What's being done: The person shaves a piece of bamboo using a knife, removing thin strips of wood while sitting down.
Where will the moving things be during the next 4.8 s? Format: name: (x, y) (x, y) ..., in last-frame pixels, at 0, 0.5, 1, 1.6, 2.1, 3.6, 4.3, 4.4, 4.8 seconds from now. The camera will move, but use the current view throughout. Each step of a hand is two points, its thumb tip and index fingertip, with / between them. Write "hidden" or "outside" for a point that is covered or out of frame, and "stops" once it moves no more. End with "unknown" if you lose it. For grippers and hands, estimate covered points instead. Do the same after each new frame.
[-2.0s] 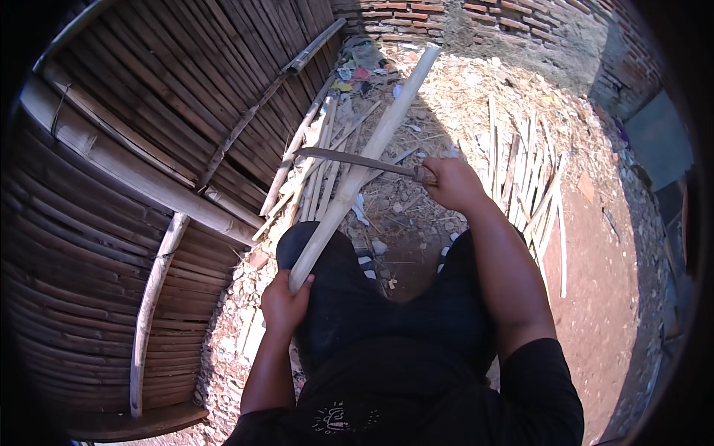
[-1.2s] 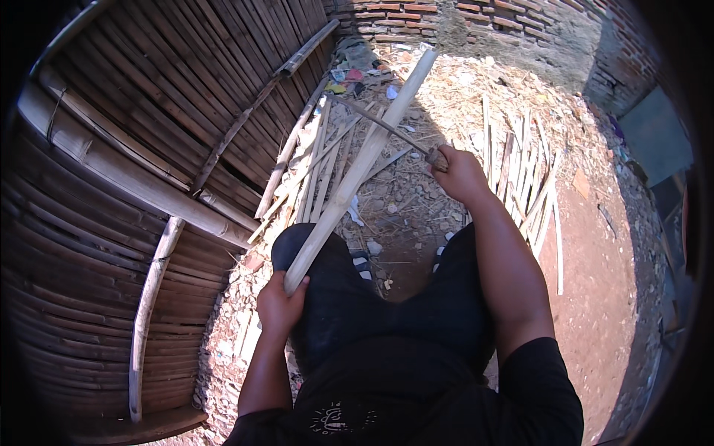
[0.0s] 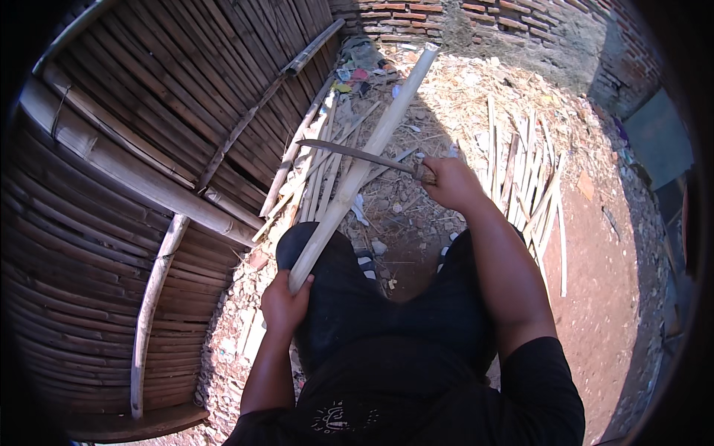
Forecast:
long knife with wooden handle: (367, 157) (343, 208) (359, 167) (378, 142) (377, 144) (345, 208) (369, 151) (377, 144) (346, 203)
right hand: (423, 185)/(428, 173) (408, 207)/(409, 192) (418, 190)/(420, 174) (427, 181)/(432, 167) (428, 181)/(433, 169) (418, 202)/(411, 188) (424, 184)/(429, 169) (426, 182)/(431, 169) (411, 202)/(412, 189)

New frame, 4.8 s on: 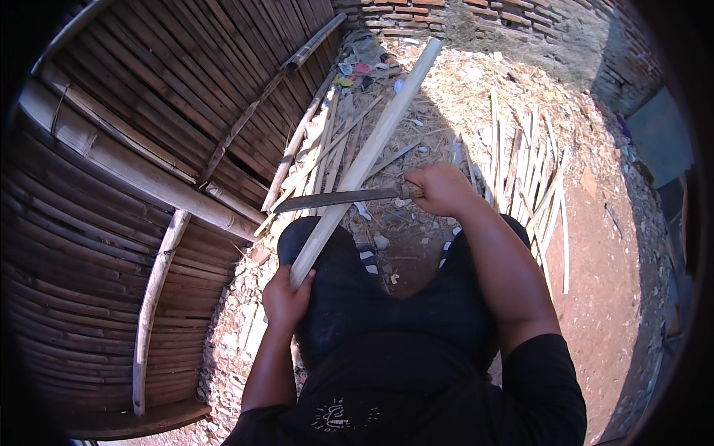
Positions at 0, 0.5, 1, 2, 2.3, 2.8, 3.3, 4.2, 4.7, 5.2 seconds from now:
long knife with wooden handle: (347, 197) (342, 202) (358, 165) (373, 142) (359, 164) (403, 130) (377, 140) (372, 159) (411, 116) (378, 145)
right hand: (414, 197)/(414, 183) (410, 203)/(409, 188) (415, 190)/(419, 177) (427, 175)/(435, 164) (415, 189)/(421, 175) (433, 168)/(441, 157) (429, 175)/(437, 161) (423, 189)/(430, 176) (437, 170)/(445, 154) (428, 181)/(437, 168)

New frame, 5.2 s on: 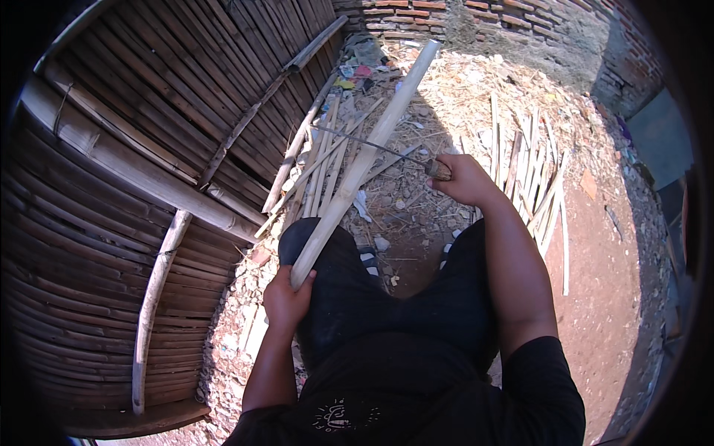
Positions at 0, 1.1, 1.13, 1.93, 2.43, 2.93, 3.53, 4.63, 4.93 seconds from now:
long knife with wooden handle: (379, 147) (353, 186) (350, 195) (356, 172) (341, 200) (342, 198) (344, 205) (352, 188) (363, 160)
left hand: (314, 273)/(293, 271) (314, 274)/(293, 270) (313, 274)/(293, 271) (313, 274)/(292, 271) (312, 276)/(289, 270) (312, 276)/(291, 270) (312, 278)/(292, 274) (313, 275)/(292, 273) (301, 283)/(281, 281)
right hand: (429, 183)/(437, 170) (420, 198)/(422, 183) (419, 202)/(421, 188) (424, 189)/(423, 175) (414, 201)/(410, 185) (414, 204)/(411, 190) (411, 207)/(410, 189) (418, 194)/(418, 181) (423, 187)/(424, 173)

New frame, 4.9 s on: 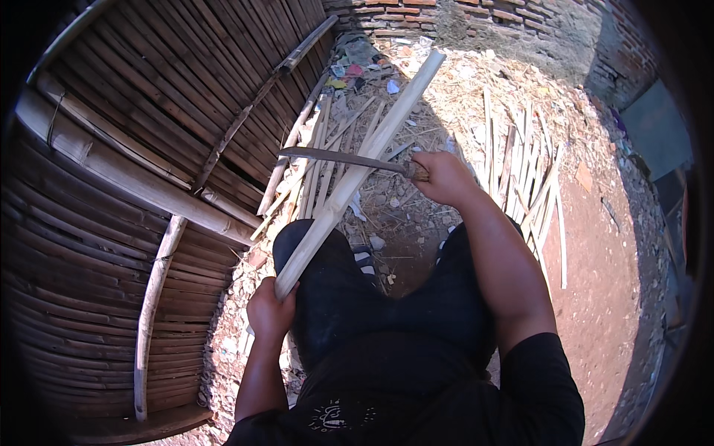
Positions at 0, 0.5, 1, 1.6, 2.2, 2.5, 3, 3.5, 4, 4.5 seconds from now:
long knife with wooden handle: (354, 159) (352, 161) (356, 156) (358, 151) (354, 161) (331, 214) (355, 158) (360, 151) (335, 207) (333, 205)
right hand: (414, 184)/(415, 171) (414, 187)/(413, 173) (409, 186)/(411, 173) (414, 184)/(416, 171) (414, 185)/(416, 170) (404, 208)/(398, 193) (417, 185)/(419, 172) (421, 182)/(422, 169) (407, 201)/(403, 187) (404, 202)/(400, 188)

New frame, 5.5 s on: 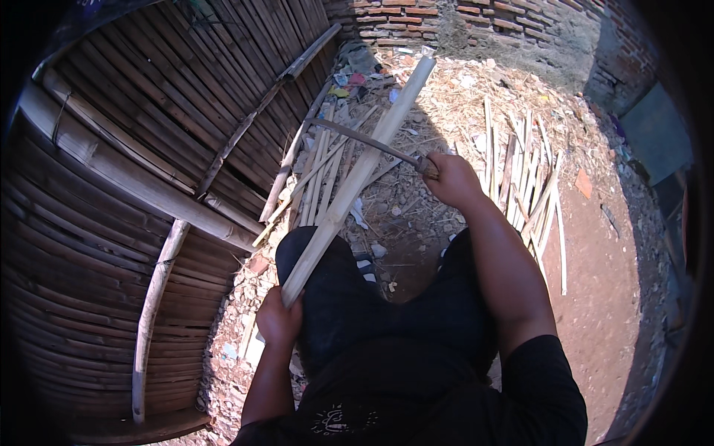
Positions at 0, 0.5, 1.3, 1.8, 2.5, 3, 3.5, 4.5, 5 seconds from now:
long knife with wooden handle: (373, 143) (338, 215) (358, 163) (336, 219) (335, 223) (342, 201) (373, 142) (336, 222) (360, 159)
right hand: (424, 181)/(427, 170) (408, 205)/(408, 193) (420, 189)/(420, 176) (407, 208)/(404, 196) (404, 209)/(401, 196) (411, 202)/(410, 190) (424, 180)/(429, 170) (406, 214)/(402, 199) (420, 189)/(422, 176)

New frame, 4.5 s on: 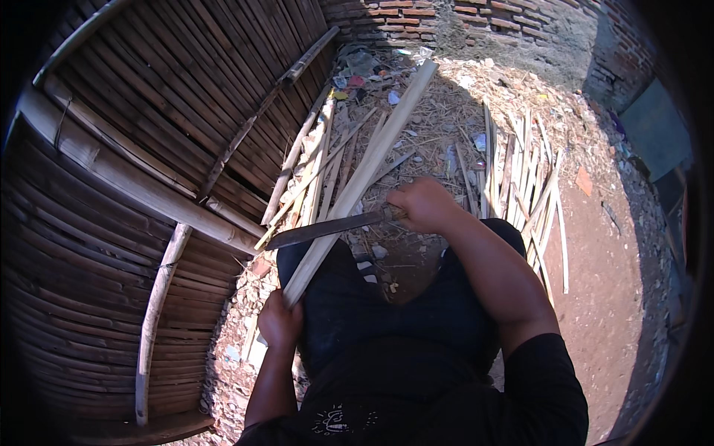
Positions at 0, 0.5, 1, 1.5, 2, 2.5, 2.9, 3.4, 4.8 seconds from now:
long knife with wooden handle: (336, 225) (358, 162) (365, 151) (334, 230) (346, 186) (369, 146) (335, 225) (357, 162) (372, 140)
right hand: (405, 216)/(400, 201) (418, 191)/(420, 178) (420, 185)/(423, 174) (403, 216)/(399, 203) (412, 199)/(413, 185) (424, 183)/(426, 172) (405, 214)/(402, 202) (416, 190)/(420, 178) (423, 180)/(427, 168)

